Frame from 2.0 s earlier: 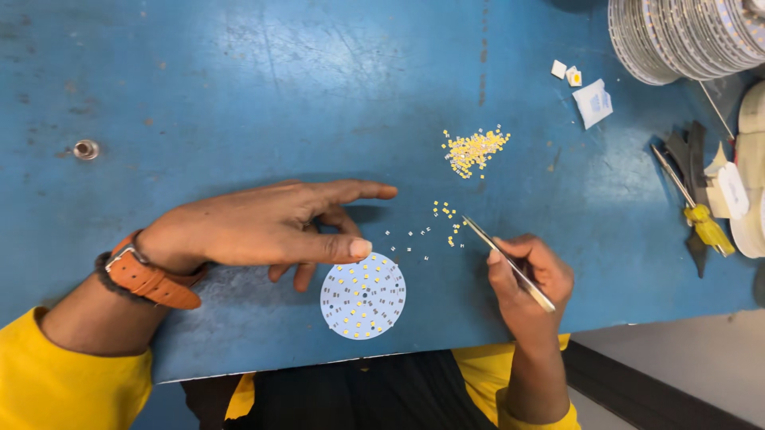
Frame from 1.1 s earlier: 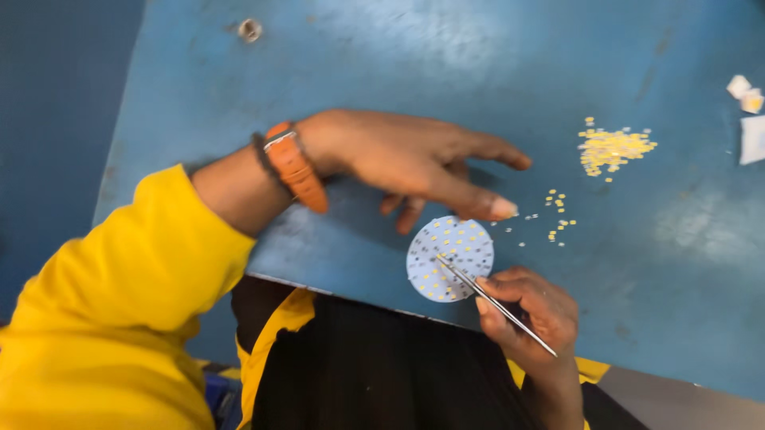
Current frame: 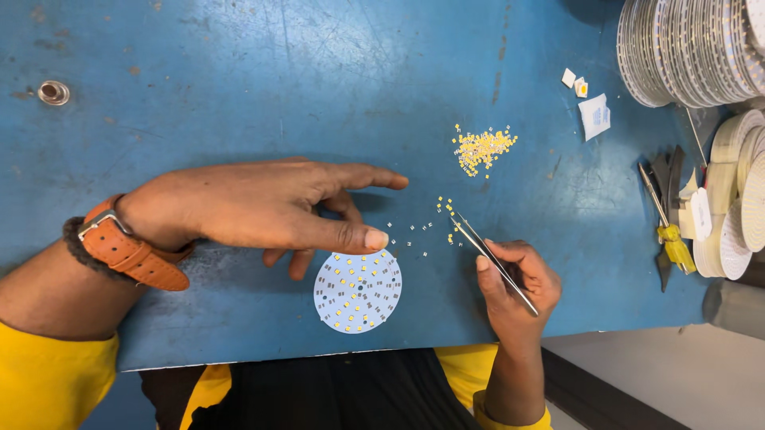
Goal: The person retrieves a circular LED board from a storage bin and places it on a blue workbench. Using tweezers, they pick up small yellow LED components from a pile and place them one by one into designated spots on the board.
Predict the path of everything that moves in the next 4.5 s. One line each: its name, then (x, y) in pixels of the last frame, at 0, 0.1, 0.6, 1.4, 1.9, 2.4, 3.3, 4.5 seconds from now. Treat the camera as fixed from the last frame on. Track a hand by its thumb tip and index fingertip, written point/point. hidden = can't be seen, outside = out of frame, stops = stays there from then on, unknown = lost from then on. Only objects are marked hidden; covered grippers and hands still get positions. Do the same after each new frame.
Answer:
metal tweezers: (495, 265) (496, 264) (462, 294) (407, 299) (498, 259) (491, 259) (469, 283) (502, 256)
left hand: (397, 251)/(404, 182) (394, 249)/(405, 182) (387, 248)/(407, 175) (395, 190)/(406, 170) (387, 194)/(402, 177) (384, 195)/(402, 176) (391, 200)/(406, 172) (400, 205)/(406, 173)
right hand: (481, 256)/(489, 247) (483, 254)/(490, 246) (446, 284)/(451, 275) (390, 299)/(400, 283) (485, 249)/(493, 240) (477, 253)/(484, 241) (456, 275)/(458, 266) (485, 248)/(487, 241)

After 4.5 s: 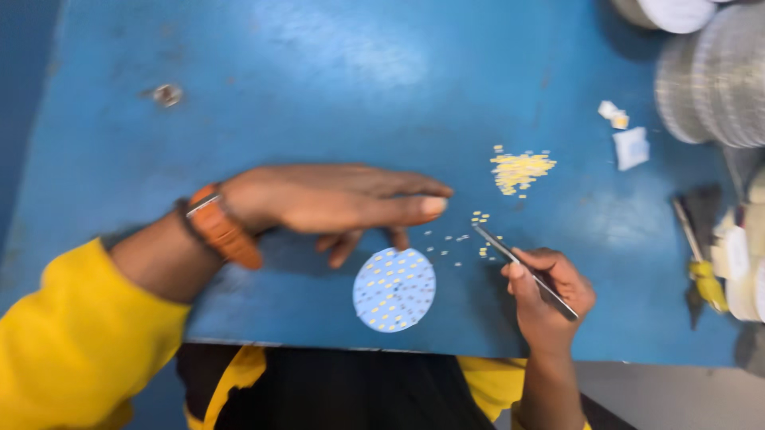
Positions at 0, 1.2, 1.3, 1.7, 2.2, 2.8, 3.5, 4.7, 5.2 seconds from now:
metal tweezers: (527, 272) (461, 309) (453, 310) (460, 304) (453, 302) (524, 271) (522, 273) (520, 312) (467, 316)
left hand: (443, 209)/(443, 185) (450, 217)/(449, 197) (453, 221)/(453, 207) (455, 221)/(462, 202) (453, 221)/(461, 202) (450, 231)/(449, 205) (447, 230)/(444, 204) (457, 237)/(463, 220) (460, 238)/(466, 208)
right hand: (511, 263)/(513, 256) (449, 303)/(458, 292) (435, 309)/(444, 295) (442, 306)/(444, 287) (439, 303)/(442, 287) (513, 263)/(519, 255) (507, 265)/(515, 254) (506, 309)/(510, 297) (446, 318)/(455, 303)

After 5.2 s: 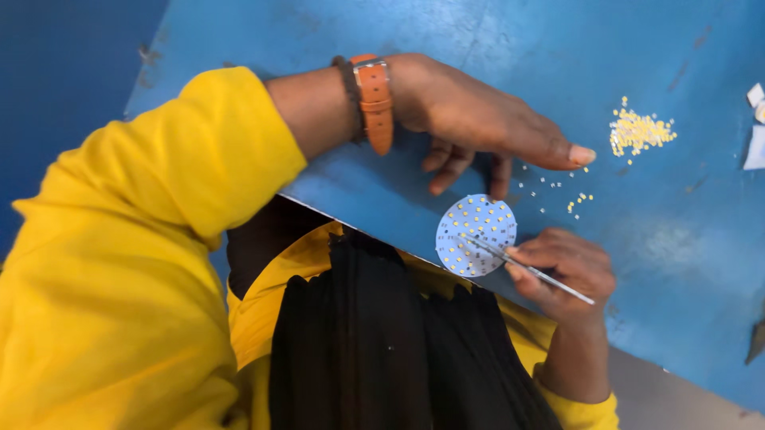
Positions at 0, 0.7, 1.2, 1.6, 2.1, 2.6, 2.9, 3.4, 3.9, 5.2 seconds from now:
metal tweezers: (528, 269) (514, 256) (582, 291) (596, 241) (601, 243) (595, 242) (590, 248) (577, 287) (545, 273) (588, 272)
left hand: (587, 163)/(568, 158) (587, 159)/(563, 149) (574, 170)/(554, 158) (571, 176)/(554, 163) (572, 178)/(549, 167) (576, 179)/(551, 166) (578, 176)/(552, 166) (574, 166)/(554, 157) (589, 149)/(554, 145) (571, 148)/(556, 147)
right hand: (506, 265)/(518, 255) (493, 254)/(505, 238) (572, 277)/(575, 268) (584, 230)/(593, 219) (590, 229)/(600, 220) (583, 231)/(594, 218) (576, 234)/(586, 222) (561, 274)/(566, 266) (525, 271)/(533, 253) (575, 257)/(581, 251)

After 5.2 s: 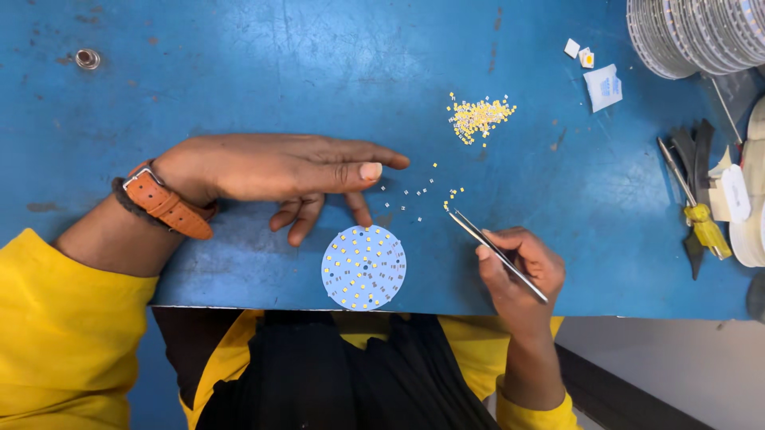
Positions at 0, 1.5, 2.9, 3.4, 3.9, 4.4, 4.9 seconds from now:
metal tweezers: (498, 256) (465, 317) (479, 260) (478, 259) (410, 339) (416, 341) (409, 329)
right hand: (482, 246)/(486, 238) (448, 300)/(457, 293) (465, 248)/(474, 241) (467, 250)/(473, 240) (400, 326)/(411, 322) (402, 324)/(414, 318) (396, 315)/(409, 313)

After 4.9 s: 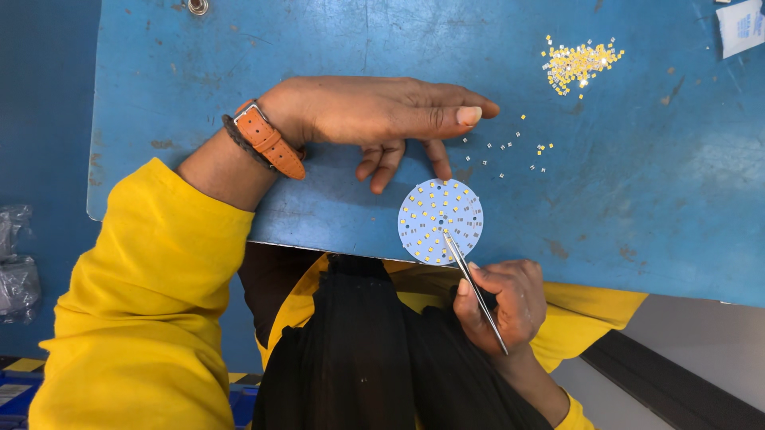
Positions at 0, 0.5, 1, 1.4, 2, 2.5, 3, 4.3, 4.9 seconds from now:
metal tweezers: (476, 293) (518, 282) (568, 217) (573, 229) (503, 304) (575, 241) (577, 210) (550, 286) (500, 314)
left hand: (481, 115)/(492, 104) (471, 122)/(488, 108) (456, 128)/(483, 116) (462, 128)/(484, 114) (474, 119)/(490, 107) (459, 126)/(484, 111) (458, 136)/(484, 117) (464, 134)/(488, 113) (476, 130)/(493, 108)
right hand: (463, 278)/(477, 276) (508, 260)/(521, 254) (552, 204)/(564, 197) (553, 220)/(559, 213) (486, 287)/(500, 282) (556, 229)/(564, 221) (560, 198)/(572, 186) (535, 269)/(543, 261) (485, 297)/(499, 298)

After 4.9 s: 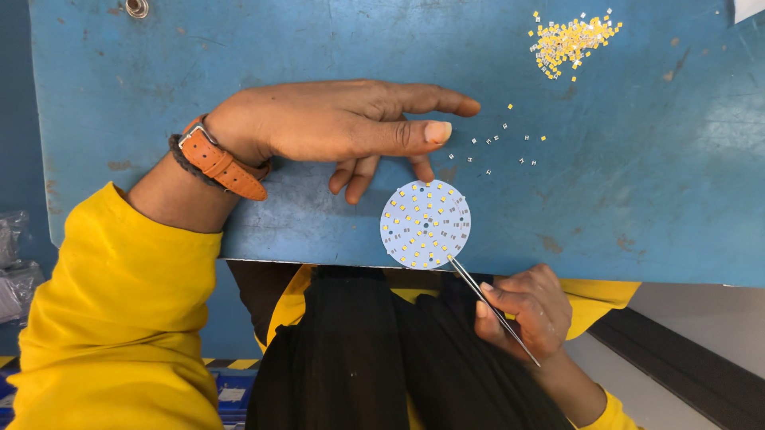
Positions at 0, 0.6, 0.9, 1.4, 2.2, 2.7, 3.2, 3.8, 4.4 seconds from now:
metal tweezers: (495, 312) (592, 206) (580, 203) (580, 213) (533, 281) outside (631, 203) (558, 265) (541, 262)
pile of small yellow LEDs: (570, 41) (570, 41) (570, 41) (570, 41) (570, 41) (570, 41) (542, 121) (540, 111) (540, 111)
left hand: (452, 136)/(477, 100) (429, 145)/(464, 114) (432, 147)/(468, 114) (432, 143)/(471, 114) (441, 141)/(474, 105) (430, 133)/(462, 105) (431, 135)/(466, 107) (440, 138)/(474, 106) (434, 139)/(476, 105)
right hand: (479, 294)/(494, 295) (573, 195)/(583, 184) (561, 195)/(575, 179) (560, 205)/(569, 192) (516, 281)/(525, 266) outside (625, 202)/(605, 185) (532, 250)/(543, 239) (521, 250)/(537, 235)

